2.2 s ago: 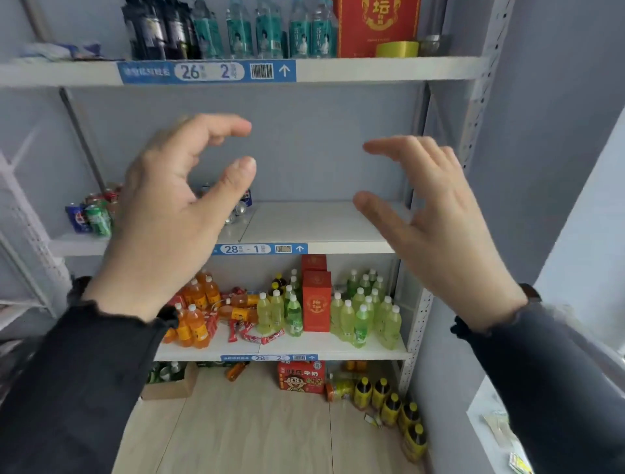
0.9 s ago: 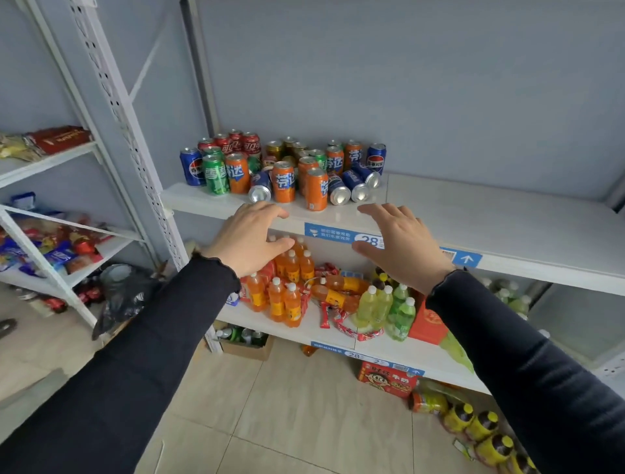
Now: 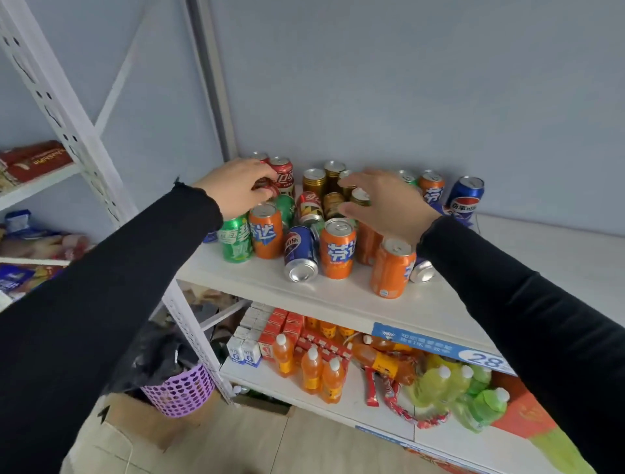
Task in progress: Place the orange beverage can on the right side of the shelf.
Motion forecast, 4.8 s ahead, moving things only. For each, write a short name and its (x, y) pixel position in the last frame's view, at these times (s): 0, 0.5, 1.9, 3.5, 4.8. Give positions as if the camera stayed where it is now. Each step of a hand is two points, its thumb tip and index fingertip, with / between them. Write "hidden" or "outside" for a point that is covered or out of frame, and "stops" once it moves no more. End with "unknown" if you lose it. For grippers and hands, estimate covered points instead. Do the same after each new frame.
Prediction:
green Sprite can: (284, 208) (284, 208) (284, 208) (280, 200) (279, 187)
red and yellow can: (310, 209) (310, 209) (307, 200) (307, 187) (307, 187)
left hand: (270, 190)/(275, 174) (250, 186)/(264, 170) (262, 189)/(273, 167) (280, 192)/(285, 177) (306, 240)/(301, 218)
right hand: (344, 203)/(342, 180) (298, 195)/(303, 173) (309, 199)/(313, 175) (335, 195)/(344, 192) (331, 222)/(354, 209)

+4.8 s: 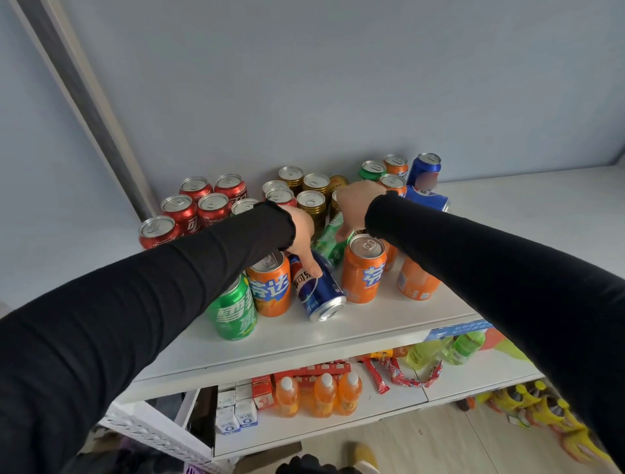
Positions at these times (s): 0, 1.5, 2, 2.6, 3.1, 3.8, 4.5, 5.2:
blue Pepsi can: hidden (438, 239) (442, 242) (442, 238) (457, 239) stops
blue Pepsi can: (428, 200) (428, 200) (435, 228) (452, 221) stops
blue Pepsi can: hidden (433, 193) (433, 193) (433, 193) (433, 193) (413, 204) (420, 208) (420, 197)
blue Pepsi can: (316, 286) (308, 251) stops
green Sprite can: (333, 242) (335, 224) stops
left hand: (329, 272)/(298, 246) (422, 194)/(415, 186) (447, 230)/(420, 213) (445, 222)/(429, 198) (458, 220)/(453, 219) (354, 176)/(343, 164) (352, 190)/(341, 175) (345, 178)/(344, 178)
right hand: (333, 239)/(349, 217) (459, 192)/(451, 187) (436, 230)/(415, 203) (466, 239)/(448, 192) (477, 209)/(478, 186) (411, 202)/(417, 199) (407, 209)/(414, 205) (425, 196)/(417, 176)

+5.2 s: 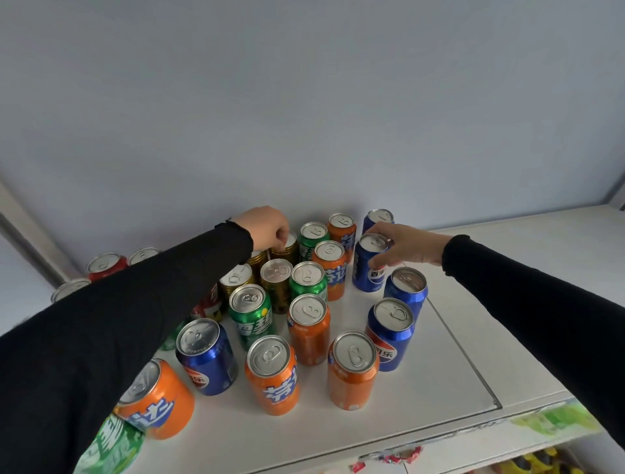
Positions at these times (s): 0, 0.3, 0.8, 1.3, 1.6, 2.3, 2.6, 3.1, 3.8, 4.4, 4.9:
orange Fanta can: (272, 374) (272, 374) (272, 374) (272, 374) (273, 363) (438, 373) (618, 348) outside (614, 203) (605, 197) (604, 198)
orange Fanta can: (353, 370) (353, 370) (353, 370) (353, 370) (350, 369) (513, 364) outside outside outside outside outside
left hand: (282, 244)/(281, 244) (280, 233)/(280, 230) (284, 290)/(279, 266) (298, 404)/(244, 338) (309, 390)/(257, 353) (487, 405)/(433, 337) outside outside outside/(618, 185) outside/(602, 177) (617, 241)/(596, 223)
right hand: (369, 266)/(363, 241) (370, 242)/(366, 224) (354, 280)/(350, 259) (354, 398)/(374, 362) (328, 414)/(360, 357) (497, 405)/(515, 364) outside outside outside outside outside

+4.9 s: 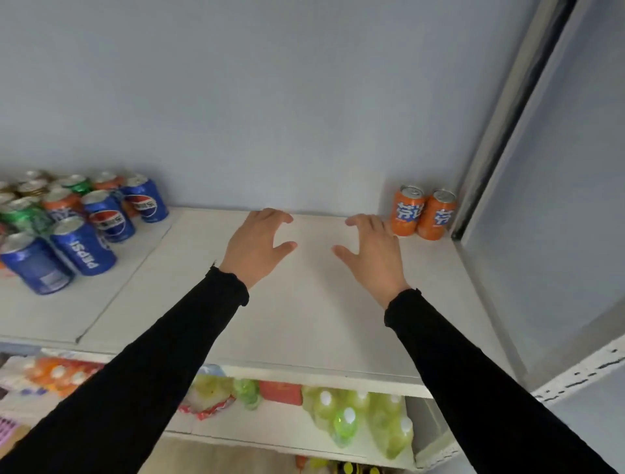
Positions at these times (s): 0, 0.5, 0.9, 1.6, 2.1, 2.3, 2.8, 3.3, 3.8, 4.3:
orange Fanta can: outside outside outside outside outside outside outside (240, 311) (394, 253) (414, 231)
orange Fanta can: outside outside outside (3, 244) outside outside outside (317, 341) (451, 267) (450, 233)
left hand: (293, 241)/(290, 220) (4, 328)/(3, 296) outside outside outside outside outside (243, 332)/(252, 278) (405, 270)/(403, 230) (429, 245)/(421, 208)
right hand: (336, 246)/(349, 224) (71, 323)/(88, 289) outside outside/(30, 237) outside outside outside/(26, 286) (282, 359)/(332, 350) (424, 286)/(459, 273) (429, 252)/(450, 238)

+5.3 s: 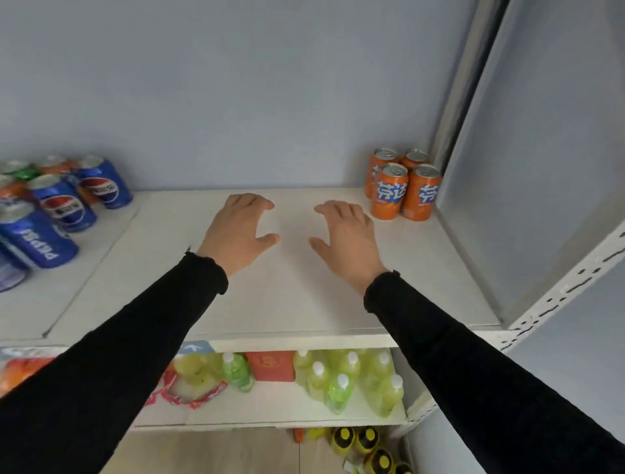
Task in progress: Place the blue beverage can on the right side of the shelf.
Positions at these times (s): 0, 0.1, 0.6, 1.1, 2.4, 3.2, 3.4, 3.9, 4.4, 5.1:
blue Pepsi can: (8, 269) (8, 269) (8, 269) (8, 269) outside (106, 250) (189, 251) (282, 211) (313, 182) (319, 173)
blue Pepsi can: (39, 236) (39, 236) (39, 236) (39, 236) (36, 228) (160, 259) (255, 270) (336, 213) (345, 180) (347, 172)
left hand: (277, 234)/(270, 205) (231, 245)/(225, 215) outside outside outside (84, 271)/(99, 224) (180, 271)/(187, 225) (291, 222)/(286, 190) (322, 189)/(314, 164) (328, 182)/(320, 155)
right hand: (313, 237)/(319, 208) (268, 245)/(273, 213) (25, 288)/(41, 251) (0, 227)/(34, 201) (10, 244)/(59, 224) (142, 275)/(176, 251) (237, 288)/(271, 259) (323, 230)/(352, 202) (340, 195)/(367, 179) (341, 191)/(363, 172)

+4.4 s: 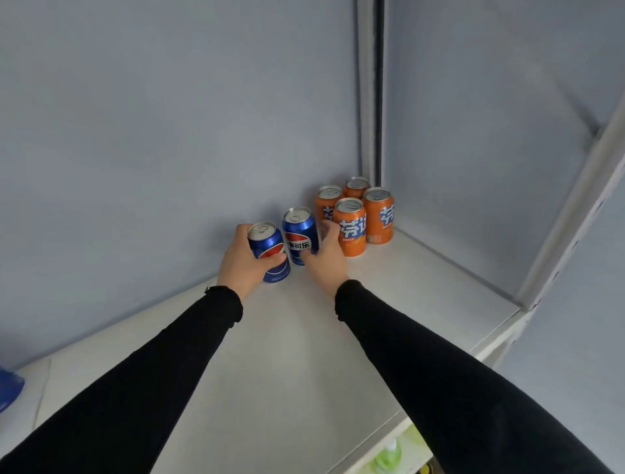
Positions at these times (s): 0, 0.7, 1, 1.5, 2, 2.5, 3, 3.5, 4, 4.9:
blue Pepsi can: (269, 251) (270, 238) stops
blue Pepsi can: outside outside outside outside outside outside outside (49, 421) (301, 291) (320, 241)
blue Pepsi can: (8, 388) (8, 388) (8, 388) (8, 388) (8, 388) (8, 388) outside outside (229, 308) (285, 257)
left hand: (285, 255)/(262, 232) (285, 245)/(263, 220) (277, 270)/(242, 238) (137, 431)/(112, 383) outside outside outside outside (230, 328)/(221, 283) (292, 263)/(280, 229)
right hand: (302, 252)/(320, 225) (299, 246)/(311, 219) (306, 270)/(313, 236) (190, 411)/(178, 377) outside outside outside (11, 473)/(60, 410) (280, 312)/(312, 273) (319, 265)/(332, 237)

